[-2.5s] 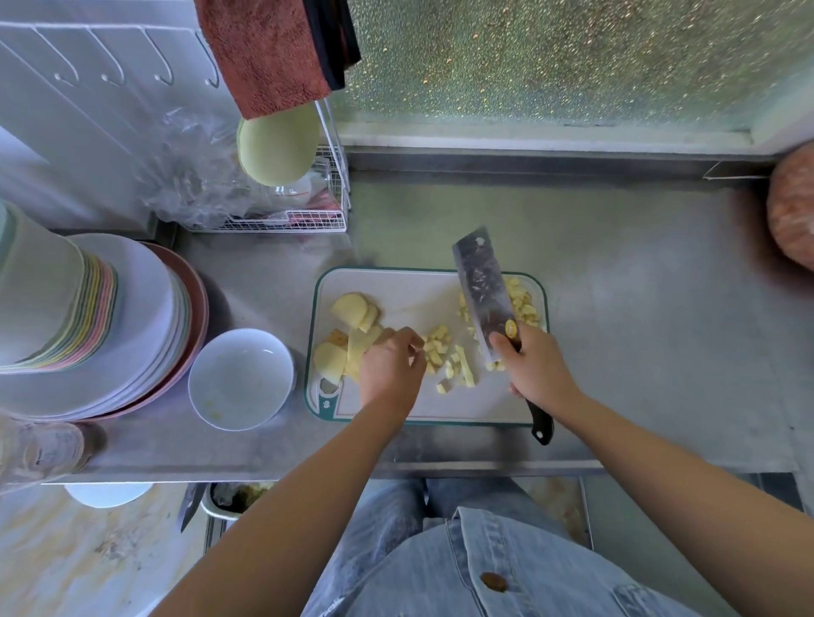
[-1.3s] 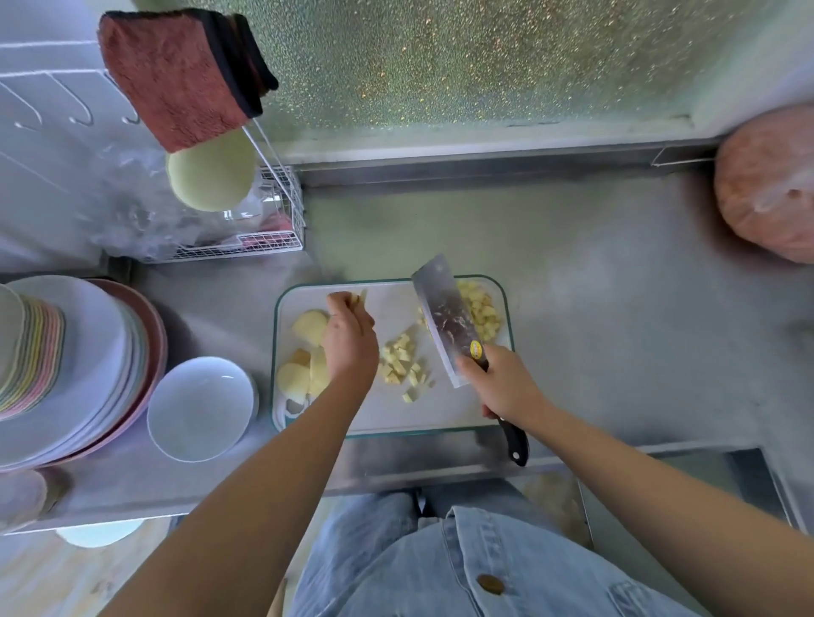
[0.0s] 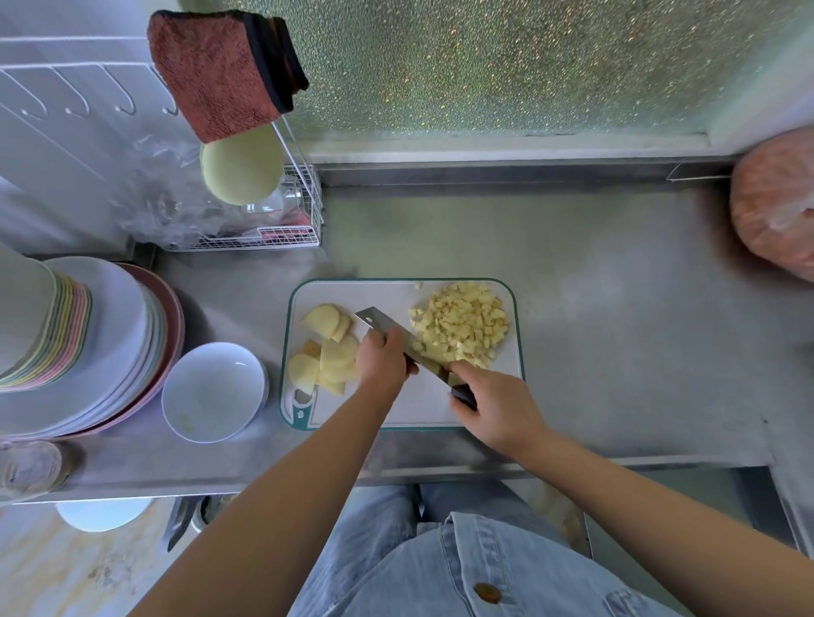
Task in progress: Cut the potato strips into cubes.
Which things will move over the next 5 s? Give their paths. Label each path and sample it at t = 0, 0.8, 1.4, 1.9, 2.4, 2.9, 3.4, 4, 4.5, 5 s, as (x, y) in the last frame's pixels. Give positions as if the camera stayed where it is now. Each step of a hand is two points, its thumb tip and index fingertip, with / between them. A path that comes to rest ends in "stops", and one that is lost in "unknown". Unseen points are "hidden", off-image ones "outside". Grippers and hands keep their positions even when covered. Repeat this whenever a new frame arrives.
cleaver with black handle: (420, 354) (430, 362) (419, 351) (450, 330) (448, 344) (442, 353) (429, 357) (422, 353) (412, 346) (414, 358)
thin potato strip: hidden hidden hidden (397, 352) (393, 343) (397, 353) (401, 365) (397, 367) stops
small batch of potato cubes: (434, 343) (434, 321) (433, 323) (433, 341) hidden hidden hidden hidden hidden hidden
left hand: (395, 332)/(405, 345) (387, 323)/(393, 333) (371, 315)/(377, 328) (395, 352)/(383, 331) (383, 349)/(375, 353) (392, 363)/(391, 352) (396, 375)/(397, 368) (396, 379)/(392, 370) (399, 374)/(393, 366) (394, 372)/(392, 367)
right hand: (449, 393)/(450, 381) (442, 342)/(423, 309) (447, 341)/(435, 309) (465, 352)/(484, 366) (466, 366)/(485, 380) (463, 374)/(480, 386) (448, 376)/(446, 378) (442, 373)/(447, 382) (432, 368)/(435, 375) (430, 378)/(433, 384)

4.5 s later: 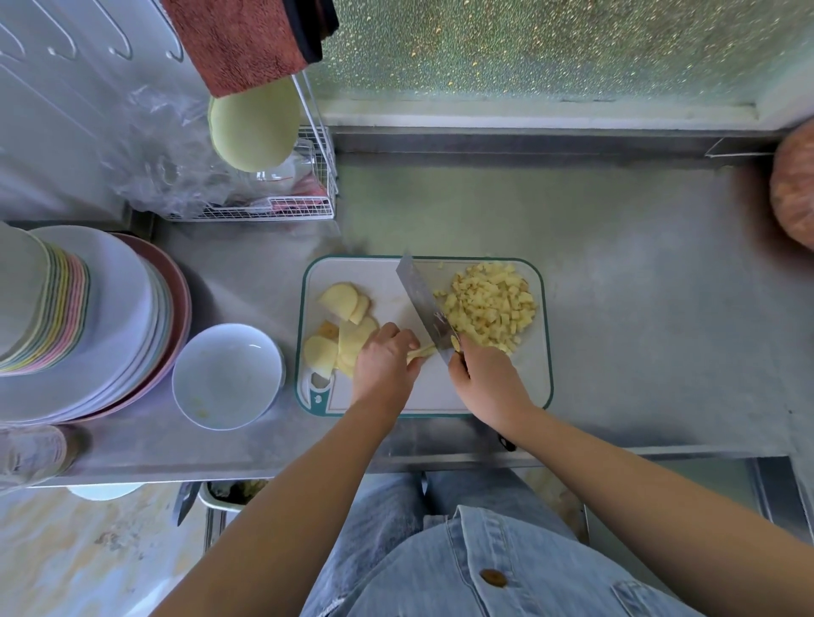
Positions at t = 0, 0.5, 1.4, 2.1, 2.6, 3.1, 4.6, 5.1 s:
cleaver with black handle: (438, 331) (440, 343) (431, 342) (428, 348) (428, 350) (423, 336) (481, 345) (461, 315)
left hand: (421, 358)/(414, 350) (415, 356)/(413, 351) (415, 358)/(409, 353) (413, 353)/(405, 351) (411, 356)/(399, 349) (412, 353)/(403, 349) (388, 360)/(382, 346) (367, 335)/(369, 329)
right hand: (458, 354)/(462, 362) (456, 365)/(459, 371) (450, 369)/(451, 370) (445, 373)/(448, 376) (447, 375)/(454, 383) (441, 364)/(440, 363) (494, 361)/(505, 378) (465, 326)/(461, 333)

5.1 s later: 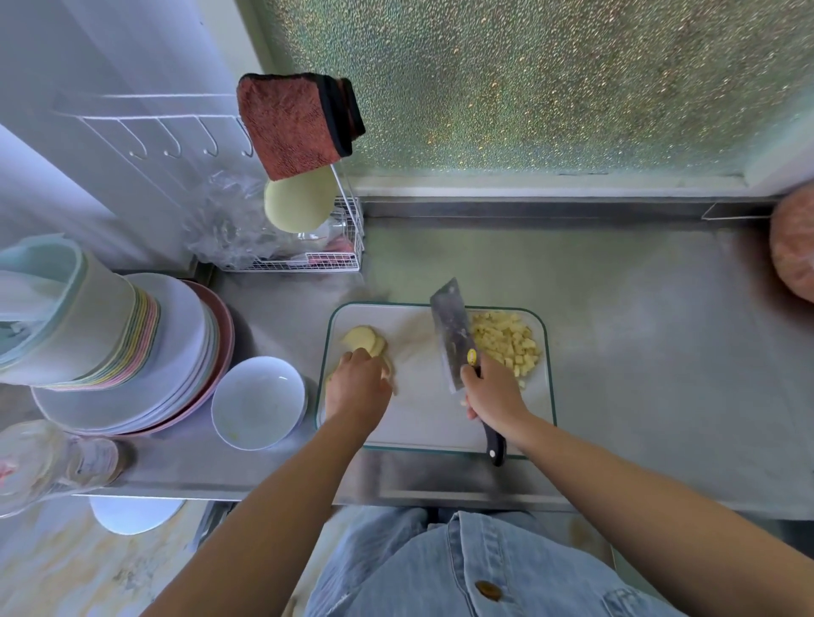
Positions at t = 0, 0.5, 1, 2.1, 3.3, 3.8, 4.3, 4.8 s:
cleaver with black handle: (464, 356) (459, 398) (467, 394) (445, 368) (447, 369) (449, 371) (467, 384) (466, 389)
small stack of potato slices: (361, 338) (361, 338) (361, 338) (356, 337) (370, 338) (362, 338) (411, 389) (418, 392)
left hand: (380, 371)/(383, 367) (384, 368)/(386, 357) (367, 382)/(367, 370) (352, 349)/(361, 327) (364, 349)/(373, 324) (361, 339)/(370, 330) (386, 399)/(405, 383) (419, 390)/(418, 360)
right hand: (468, 366)/(464, 373) (472, 412)/(487, 426) (480, 409)/(493, 425) (458, 387)/(469, 400) (458, 386)/(468, 401) (459, 386)/(471, 402) (481, 400)/(496, 418) (478, 405)/(494, 423)

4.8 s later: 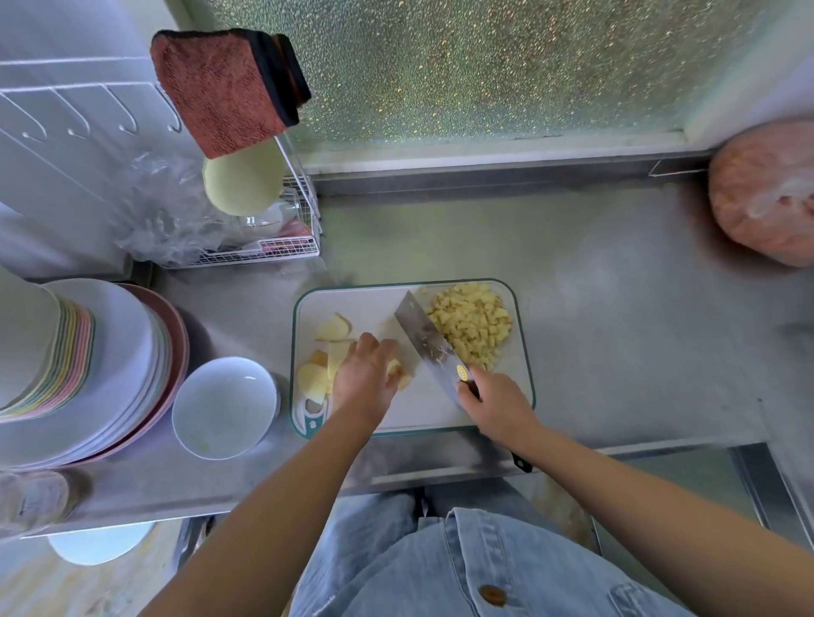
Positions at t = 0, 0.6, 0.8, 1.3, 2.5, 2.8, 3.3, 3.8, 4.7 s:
cleaver with black handle: (445, 365) (447, 365) (447, 365) (455, 366) (451, 377) (449, 375) (440, 369) (435, 372) (429, 372)
small stack of potato slices: (397, 374) (392, 374) (395, 373) (413, 365) (419, 372) (416, 373) (416, 369) (413, 367) (409, 371)
left hand: (397, 372)/(393, 342) (405, 380)/(374, 352) (404, 380)/(378, 347) (413, 379)/(416, 344) (412, 378)/(414, 346) (417, 384)/(406, 344) (409, 395)/(411, 386) stops
right hand: (459, 380)/(477, 396) (462, 379)/(479, 398) (462, 381)/(481, 397) (471, 383)/(490, 399) (470, 396)/(472, 398) (468, 396)/(479, 408) (456, 384)/(464, 394) (446, 391)/(448, 388) (442, 390)/(448, 397)

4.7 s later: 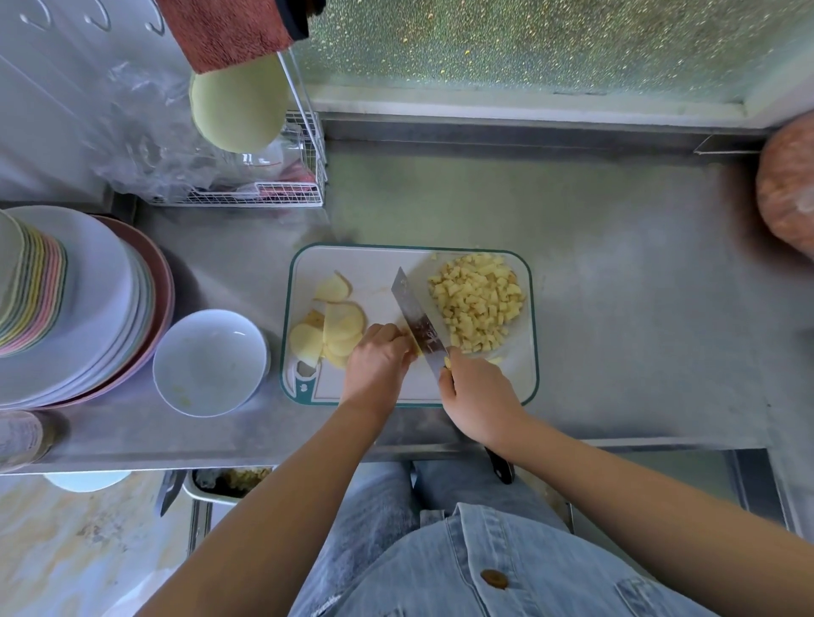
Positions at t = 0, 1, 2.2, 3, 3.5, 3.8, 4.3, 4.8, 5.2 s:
cleaver with black handle: (431, 346) (426, 345) (416, 347) (429, 309) (481, 331) (484, 329) (485, 329) (466, 337) (457, 359)
left hand: (407, 369)/(408, 359) (399, 369)/(402, 360) (398, 370)/(398, 365) (375, 375)/(394, 356) (416, 359)/(433, 336) (425, 336)/(425, 324) (395, 350)/(434, 326) (396, 371)/(410, 343) (401, 369)/(402, 348)
right hand: (444, 366)/(449, 374) (441, 363)/(446, 373) (429, 365)/(430, 365) (436, 325)/(450, 349) (485, 341)/(505, 366) (489, 339)/(509, 366) (489, 339)/(508, 364) (475, 348)/(493, 370) (467, 367)/(490, 383)

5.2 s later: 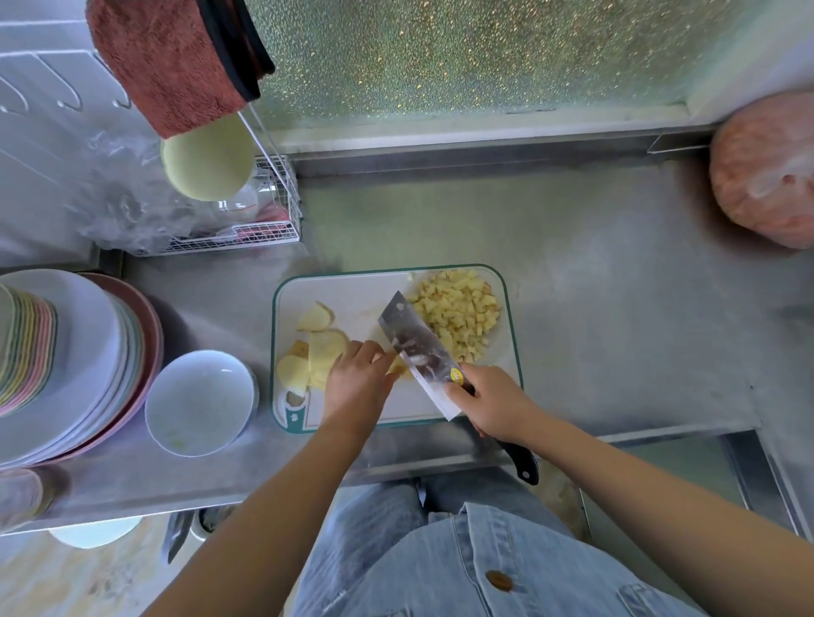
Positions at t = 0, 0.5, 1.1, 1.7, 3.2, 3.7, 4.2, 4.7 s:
cleaver with black handle: (438, 374) (451, 363) (461, 370) (458, 368) (412, 345) (411, 355) (411, 345) (405, 357)
left hand: (389, 389)/(388, 369) (399, 381)/(390, 360) (394, 377)/(393, 370) (408, 366)/(403, 342) (393, 372)/(396, 369) (387, 375)/(388, 368) (388, 377)/(387, 366) (384, 375)/(383, 373)
right hand: (449, 380)/(471, 394) (462, 369)/(484, 384) (473, 375)/(495, 386) (470, 378)/(494, 390) (424, 364)/(435, 378) (423, 370)/(431, 383) (420, 364)/(428, 376) (417, 372)/(424, 382)

